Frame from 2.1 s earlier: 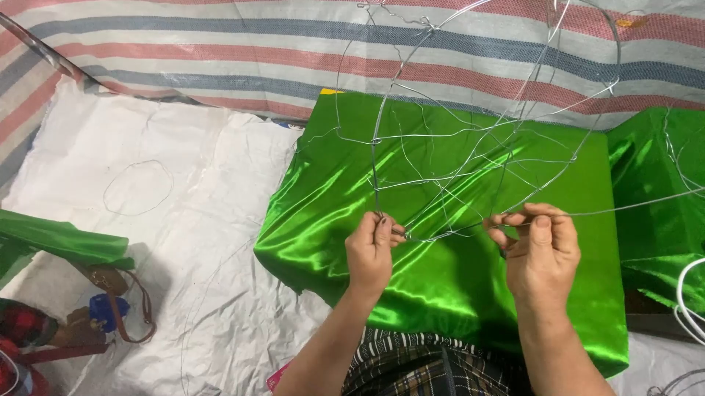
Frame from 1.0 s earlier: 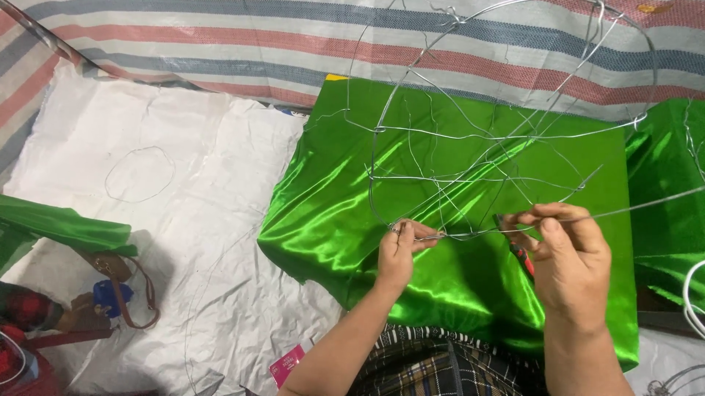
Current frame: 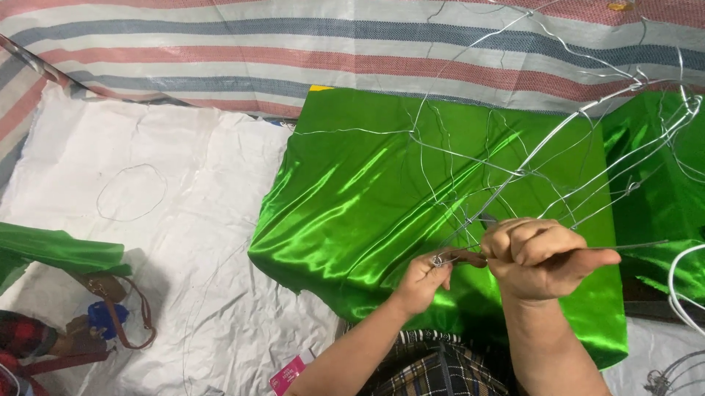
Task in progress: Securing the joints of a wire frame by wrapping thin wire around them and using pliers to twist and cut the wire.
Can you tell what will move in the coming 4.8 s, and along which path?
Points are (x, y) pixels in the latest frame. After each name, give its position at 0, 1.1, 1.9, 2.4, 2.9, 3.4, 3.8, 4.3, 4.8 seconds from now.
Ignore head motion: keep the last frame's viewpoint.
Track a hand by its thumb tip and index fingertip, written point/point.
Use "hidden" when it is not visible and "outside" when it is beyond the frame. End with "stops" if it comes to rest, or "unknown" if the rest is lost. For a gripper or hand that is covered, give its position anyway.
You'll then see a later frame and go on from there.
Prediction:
silver wire frame: (534, 137) (497, 145) (489, 144) (488, 133) (566, 124) (581, 99) (601, 99) (586, 90) (596, 99)
thin binding wire strand: (573, 251) (500, 239) (475, 236) hidden hidden hidden hidden (612, 203) (604, 253)
left hand: (452, 264)/(470, 262) (424, 248)/(423, 248) (412, 234)/(402, 238) (408, 229)/(404, 236) (385, 212)/(390, 235) (413, 242)/(420, 253) (421, 243)/(424, 253) (458, 211)/(465, 196) (471, 199)/(475, 210)
right hand: (610, 258)/(528, 268) (489, 241)/(484, 243) (475, 245)/(470, 236) (394, 267)/(397, 270) (551, 177)/(511, 206) outside/(636, 123) (689, 87)/(624, 117) (618, 110)/(574, 139) (605, 173)/(551, 137)

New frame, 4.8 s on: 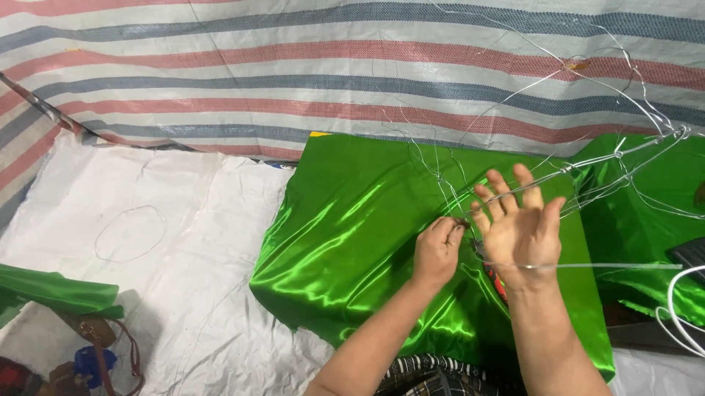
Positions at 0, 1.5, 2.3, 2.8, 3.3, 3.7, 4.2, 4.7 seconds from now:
silver wire frame: (551, 137) (509, 172) (480, 191) (449, 170) (468, 160) (524, 178) (511, 177) (517, 186)
thin binding wire strand: (573, 265) (532, 286) (536, 276) (551, 294) (531, 286) (530, 266) (545, 295) (519, 307)
left hand: (458, 225)/(462, 235) (387, 192)/(377, 180) (400, 231)/(401, 226) (386, 212)/(388, 211) (406, 216)/(398, 213) (414, 230)/(407, 217) (401, 226)/(402, 211) (403, 226)/(402, 219)
right hand: (564, 197)/(519, 169) (560, 276)/(539, 280) (529, 270)/(523, 264) (535, 287)/(523, 283) (553, 267)/(535, 259) (567, 251)/(542, 241) (530, 297)/(523, 292) (503, 310)/(493, 300)

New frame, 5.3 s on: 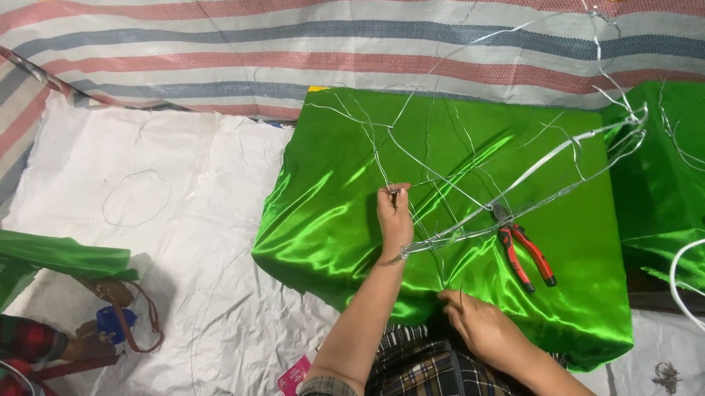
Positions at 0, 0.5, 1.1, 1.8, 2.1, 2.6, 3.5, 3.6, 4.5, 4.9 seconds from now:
silver wire frame: (501, 143) (510, 143) (509, 127) (510, 130) (535, 144) (534, 148) (536, 162) (535, 161) (520, 181) (508, 163)
thin binding wire strand: (460, 297) (451, 295) (505, 250) (489, 198) (495, 160) (507, 154) (466, 133) (459, 137) (431, 174) (446, 136)
left hand: (402, 191)/(405, 186) (406, 190)/(407, 185) (410, 190)/(408, 186) (414, 202)/(414, 197) (418, 216)/(414, 206) (397, 207)/(382, 185) (416, 218)/(413, 182) (414, 217)/(409, 180) (403, 224)/(395, 173) (413, 221)/(410, 194)
right hand: (448, 314)/(444, 297) (458, 272)/(438, 270) (540, 211)/(480, 183) (499, 180)/(479, 193) (520, 144)/(502, 152) (519, 146)/(504, 154) (490, 118)/(469, 126) (476, 112)/(456, 125) (444, 175)/(428, 185) (459, 138)/(443, 142)

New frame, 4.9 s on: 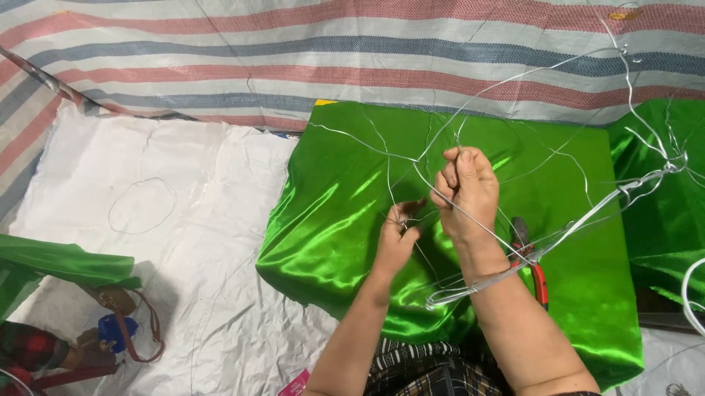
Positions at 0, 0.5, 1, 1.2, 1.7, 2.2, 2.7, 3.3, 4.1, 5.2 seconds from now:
silver wire frame: (518, 176) (527, 190) (507, 172) (509, 177) (506, 171) (515, 186) (494, 181) (501, 186) (517, 186) (485, 159)
thin binding wire strand: (456, 148) (419, 162) (385, 141) (397, 118) (390, 183) hidden hidden hidden hidden hidden
left hand: (420, 231)/(417, 205) (420, 222)/(423, 215) (427, 229)/(421, 221) (418, 214)/(416, 222) (404, 203)/(408, 221) (398, 232)/(406, 195) (386, 206)/(394, 207) (386, 209)/(393, 210) (412, 229)/(414, 229) (393, 205)/(395, 197)
right hand: (468, 150)/(452, 154) (434, 187)/(446, 173) (444, 182)/(439, 178) (465, 180)/(454, 186) (458, 209)/(446, 213) (467, 199)/(454, 202) (432, 217)/(421, 212) (425, 232)/(419, 223) (420, 242)/(414, 225) (467, 270)/(451, 267)

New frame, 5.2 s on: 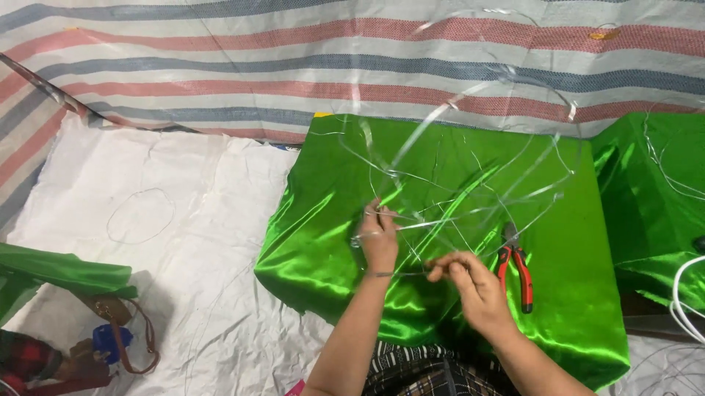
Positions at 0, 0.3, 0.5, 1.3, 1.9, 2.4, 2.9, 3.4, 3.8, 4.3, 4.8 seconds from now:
silver wire frame: (468, 165) (437, 139) (463, 150) (461, 162) (482, 153) (456, 173) (460, 140) (475, 119) (498, 132) (503, 139) (508, 152)
left hand: (385, 210)/(387, 202) (377, 196)/(380, 194) (378, 194)/(385, 193) (371, 200)/(374, 197) (391, 214)/(392, 209) (400, 236)/(397, 233) (387, 239)/(393, 243) (359, 207)/(378, 208) (385, 206)/(395, 200) (391, 202)/(397, 199) (403, 213)/(406, 212)
right hand: (453, 268)/(438, 266) (453, 260)/(439, 262) (469, 246)/(453, 249) (451, 242)/(435, 244) (453, 231)/(438, 225) (422, 269)/(412, 237) (408, 256)/(399, 245) (417, 253)/(415, 247) (430, 248)/(425, 248) (422, 264)/(413, 259) (413, 267)/(406, 262)

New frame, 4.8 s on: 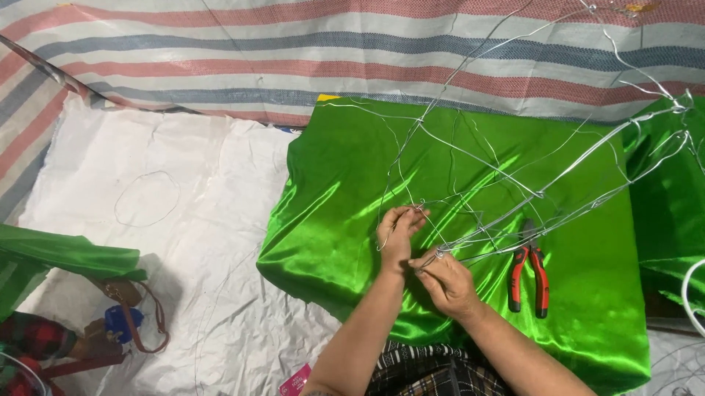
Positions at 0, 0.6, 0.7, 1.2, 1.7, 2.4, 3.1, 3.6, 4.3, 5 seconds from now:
silver wire frame: (529, 148) (537, 158) (538, 158) (515, 158) (531, 159) (545, 167) (544, 166) (547, 171) (551, 165) (527, 163)
left hand: (411, 210)/(413, 209) (404, 210)/(418, 203) (406, 211)/(419, 204) (408, 224)/(409, 222) (418, 232)/(417, 228) (427, 223)/(430, 199) (425, 223)/(423, 216) (434, 225)/(428, 223) (434, 216)/(431, 225) (425, 212)/(429, 209)
right hand: (419, 270)/(412, 264) (420, 279)/(413, 273) (418, 274)/(413, 269) (418, 261)/(427, 237) (434, 259)/(431, 232) (448, 256)/(442, 232) (446, 253)/(438, 232) (446, 250)/(440, 236) (448, 248)/(445, 236) (443, 287)/(423, 240)

